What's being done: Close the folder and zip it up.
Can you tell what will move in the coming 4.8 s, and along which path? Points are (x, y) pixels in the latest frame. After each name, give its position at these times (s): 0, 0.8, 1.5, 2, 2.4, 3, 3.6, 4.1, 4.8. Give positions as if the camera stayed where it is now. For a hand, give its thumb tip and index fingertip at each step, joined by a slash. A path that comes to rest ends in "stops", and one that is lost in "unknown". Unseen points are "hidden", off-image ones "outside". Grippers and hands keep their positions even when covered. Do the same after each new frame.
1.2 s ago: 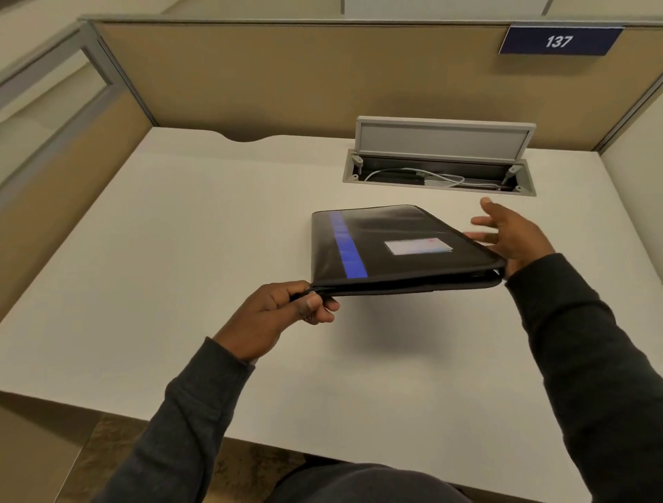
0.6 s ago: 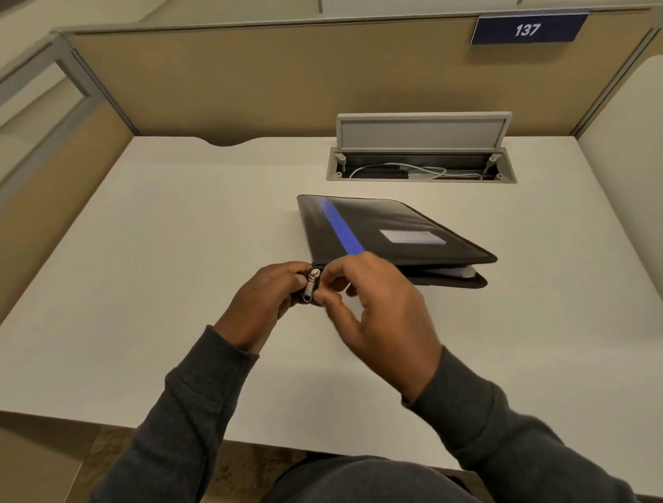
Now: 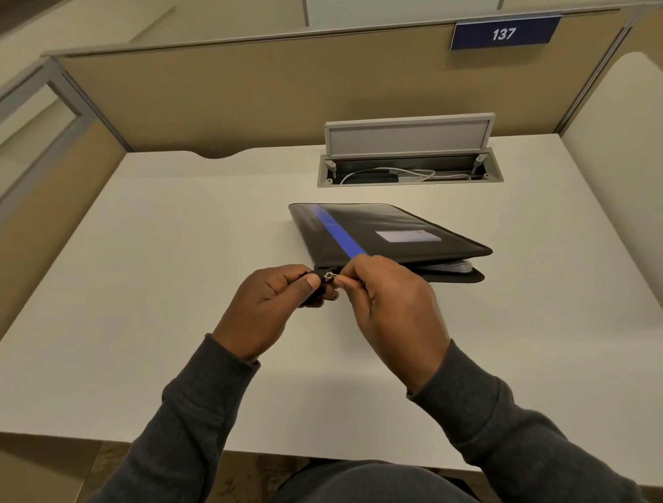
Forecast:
black zip folder with blue stripe: (378, 239) (329, 245) (277, 238) (248, 257) (275, 282) (258, 287) (239, 296) (240, 289) (227, 269)
left hand: (311, 275)/(334, 280) (317, 297)/(302, 254) (267, 255)/(266, 236) (174, 272)/(169, 262) (293, 253)/(287, 252) (307, 255)/(287, 248) (327, 247)/(310, 252) (324, 220)/(307, 224) (255, 191)/(248, 194)
right hand: (346, 274)/(348, 285) (395, 270)/(395, 275) (285, 229)/(291, 234) (322, 205)/(329, 220) (284, 225)/(292, 237) (358, 215)/(362, 229) (365, 239)/(366, 251) (367, 244)/(370, 260) (375, 236)/(379, 249)

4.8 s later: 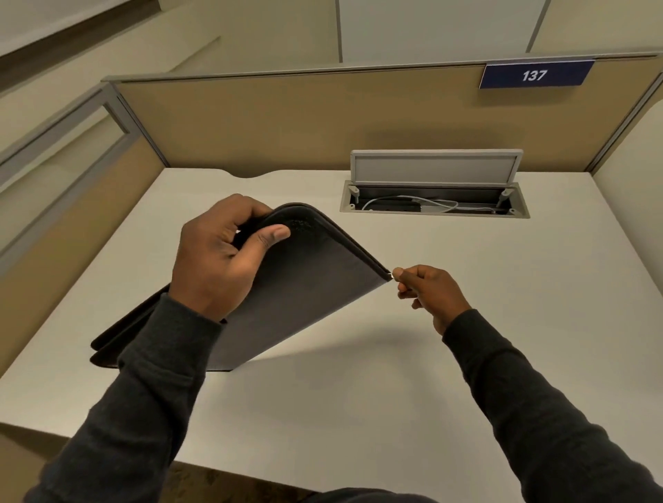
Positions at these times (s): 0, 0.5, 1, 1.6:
black zip folder with blue stripe: (249, 292) (288, 287) (370, 312) (381, 322)
left hand: (282, 224)/(275, 226) (340, 212)/(335, 215) (386, 288)/(362, 261) (335, 336)/(322, 333)
right hand: (394, 268)/(398, 282) (299, 332)/(319, 282) (394, 303)/(391, 288) (427, 294)/(432, 296)

